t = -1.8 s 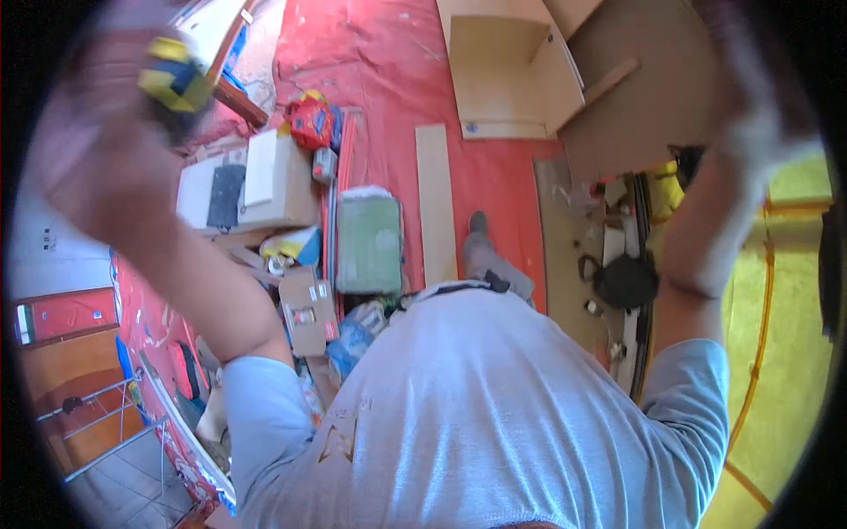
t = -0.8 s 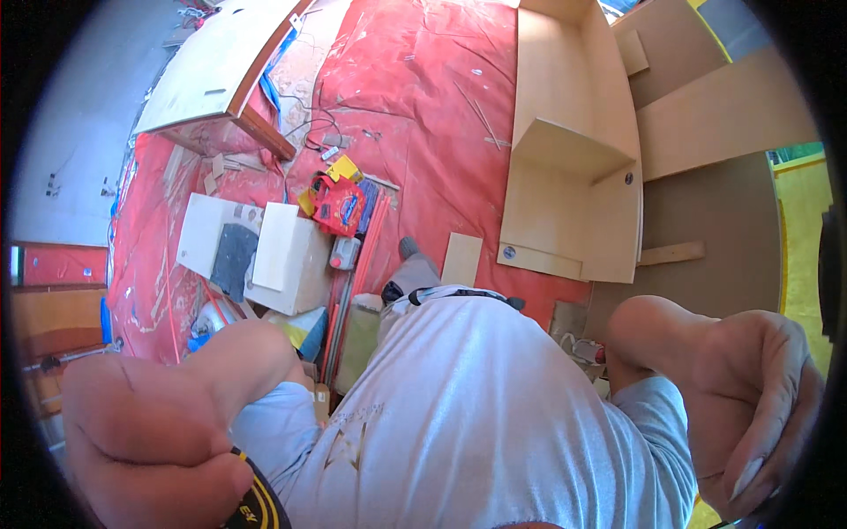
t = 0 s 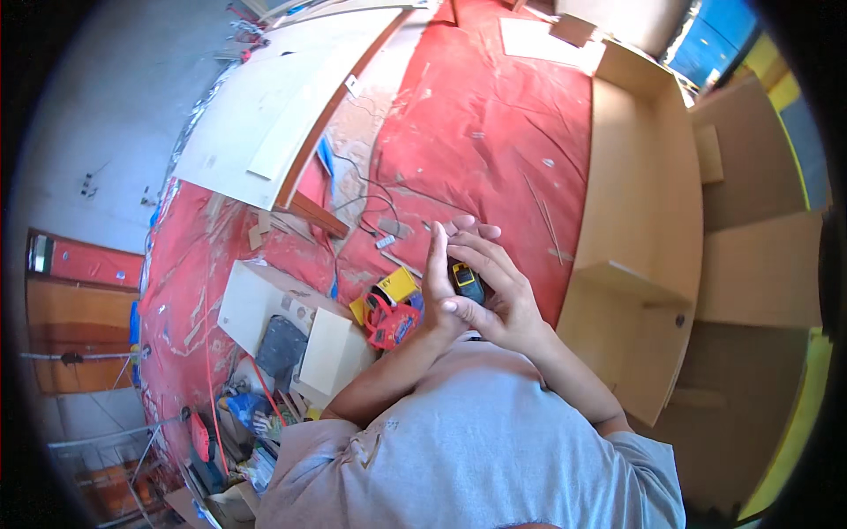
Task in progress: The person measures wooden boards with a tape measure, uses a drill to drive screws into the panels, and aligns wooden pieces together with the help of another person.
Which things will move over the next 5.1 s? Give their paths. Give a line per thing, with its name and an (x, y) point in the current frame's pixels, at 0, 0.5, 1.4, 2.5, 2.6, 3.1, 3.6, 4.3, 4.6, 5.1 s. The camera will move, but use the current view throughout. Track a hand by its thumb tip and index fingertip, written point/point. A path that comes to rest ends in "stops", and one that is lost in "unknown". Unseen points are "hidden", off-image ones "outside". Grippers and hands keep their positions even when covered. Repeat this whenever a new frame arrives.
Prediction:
black and yellow tape measure: (464, 280) (504, 119) (467, 14) outside outside outside outside outside (354, 6) (323, 9)
left hand: (422, 224)/(469, 215) (481, 117)/(482, 116) (414, 22)/(416, 20) outside/(419, 1) outside/(422, 0) outside outside/(389, 1) (352, 12)/(352, 15) (343, 18)/(343, 21) (315, 19)/(316, 23)
right hand: (443, 315)/(452, 244) (498, 127)/(492, 84) (459, 16)/(461, 17) outside outside outside outside outside (349, 3)/(346, 5) (319, 9)/(316, 10)

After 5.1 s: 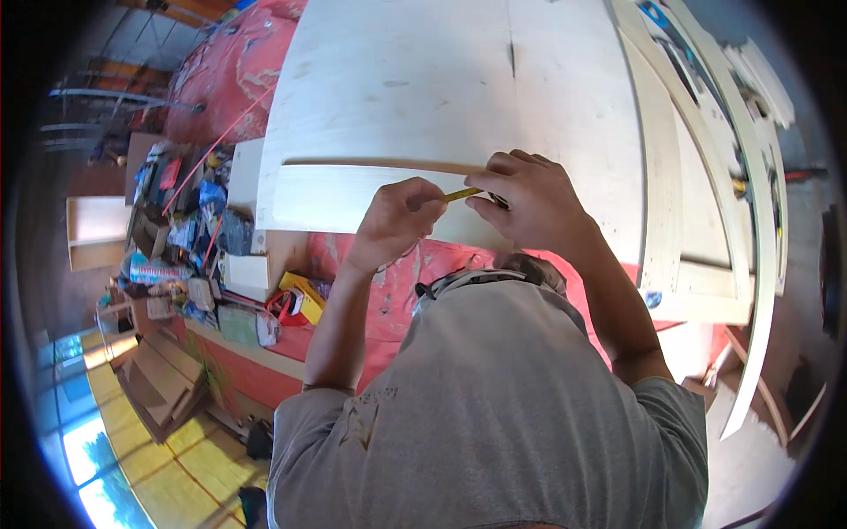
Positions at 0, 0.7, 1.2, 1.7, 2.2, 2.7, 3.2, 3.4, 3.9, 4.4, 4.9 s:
black and yellow tape measure: (498, 200) (421, 226) (436, 319) (397, 333) (368, 259) (362, 256) (470, 178) (470, 225) (473, 273) (449, 227) (444, 197)
left hand: (443, 204)/(442, 207) (409, 270)/(414, 268) (442, 350)/(443, 342) (467, 298)/(461, 290) (525, 230)/(525, 231) (516, 227)/(514, 236) (479, 267)/(475, 267) (470, 287)/(437, 282) (466, 309)/(437, 304) (460, 267)/(432, 270) (463, 235)/(448, 238)
right hand: (478, 200)/(481, 188) (423, 252)/(412, 239) (448, 342)/(430, 337) (411, 346)/(393, 345) (380, 275)/(371, 265) (371, 273)/(363, 263) (459, 191)/(455, 178) (463, 238)/(453, 224) (477, 295)/(460, 282) (466, 250)/(455, 237) (462, 214)/(452, 199)

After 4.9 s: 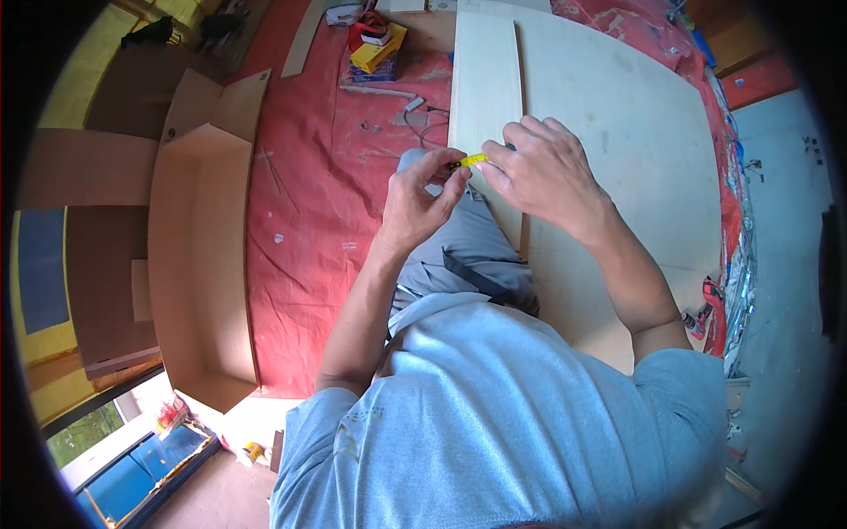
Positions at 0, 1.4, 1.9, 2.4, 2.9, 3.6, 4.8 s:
black and yellow tape measure: (507, 152) (505, 174) (503, 175) (508, 180) (507, 181) (503, 180) (505, 191)
left hand: (465, 172)/(461, 157) (466, 198)/(456, 181) (465, 199)/(454, 183) (464, 206)/(453, 190) (465, 207)/(453, 190) (465, 206)/(453, 191) (470, 213)/(461, 199)
right hand: (490, 168)/(505, 158) (487, 192)/(494, 177) (486, 193)/(492, 178) (487, 201)/(491, 184) (489, 203)/(494, 188) (485, 202)/(495, 189) (490, 204)/(502, 194)

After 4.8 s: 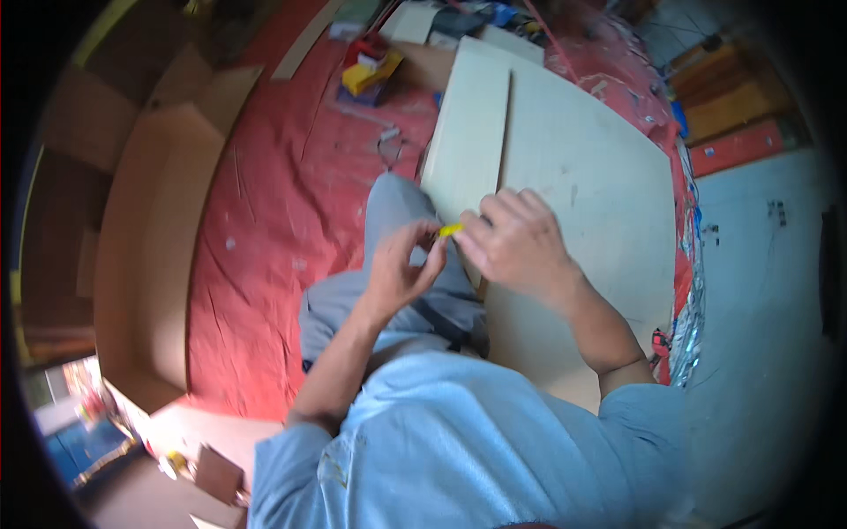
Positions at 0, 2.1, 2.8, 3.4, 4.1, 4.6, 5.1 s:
black and yellow tape measure: (483, 222) (488, 224) (488, 225) (487, 227) (489, 226) (480, 232) (440, 271)
left hand: (443, 241)/(437, 225) (448, 243)/(443, 229) (449, 245)/(442, 230) (449, 244)/(443, 231) (451, 245)/(446, 228) (441, 245)/(433, 220) (434, 267)/(435, 248)

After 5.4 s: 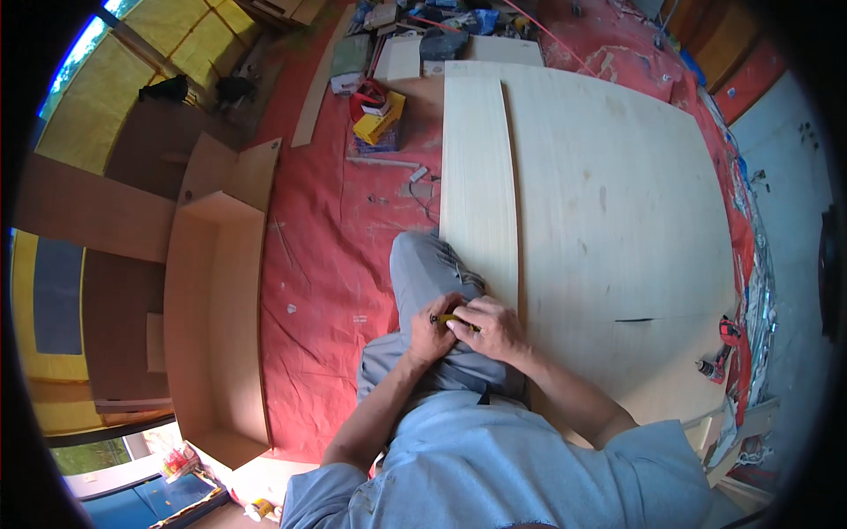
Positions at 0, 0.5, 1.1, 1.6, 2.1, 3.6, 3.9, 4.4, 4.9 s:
black and yellow tape measure: (466, 321) (467, 314) (463, 313) (474, 282) (473, 274) (453, 296) stops
black-framed eyeglasses: hidden hidden hidden hidden hidden hidden hidden outside (524, 495)
left hand: (463, 317)/(460, 296) (462, 317)/(460, 294) (461, 315)/(460, 291) (461, 305)/(457, 287) (461, 308)/(451, 283) (445, 302)/(431, 274) (346, 295)/(365, 271) outside/(215, 493) (423, 500)/(415, 442)
right hand: (455, 324)/(458, 313) (456, 317)/(459, 303) (457, 313)/(461, 302) (464, 286)/(470, 277) (460, 282)/(468, 275) (441, 294)/(445, 274) (438, 300)/(440, 282) stops

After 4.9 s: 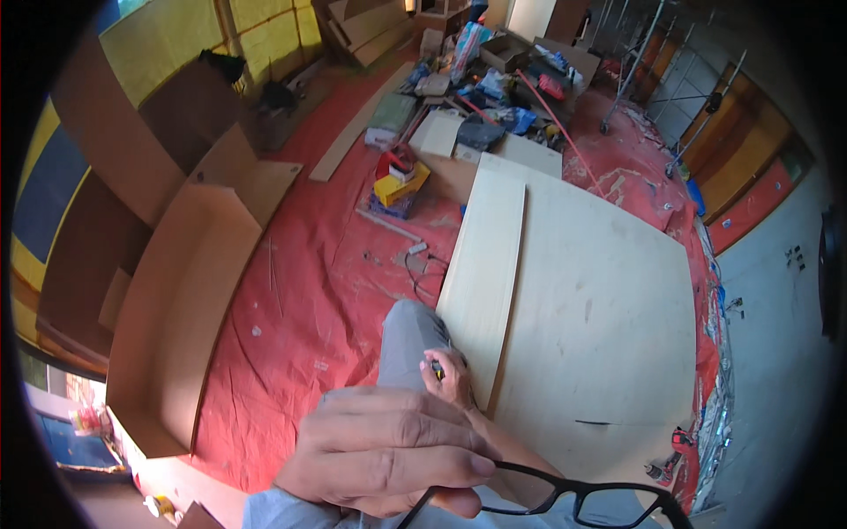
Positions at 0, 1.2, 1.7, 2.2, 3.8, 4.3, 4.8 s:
black and yellow tape measure: (437, 370) hidden (556, 342) (574, 339) (740, 344) (533, 377) (547, 374)
black-framed eyeglasses: (569, 492) (525, 379) (471, 339) (474, 336) hidden hidden hidden
left hand: (476, 509)/(480, 457) (489, 374)/(499, 365) (419, 329)/(421, 319) (406, 331)/(406, 317) unknown
right hand: (426, 364)/(431, 353) (427, 367)/(430, 355) (566, 324)/(543, 293) (540, 326)/(546, 314) (707, 300)/(700, 278) (522, 378)/(535, 363) (529, 383)/(551, 361)

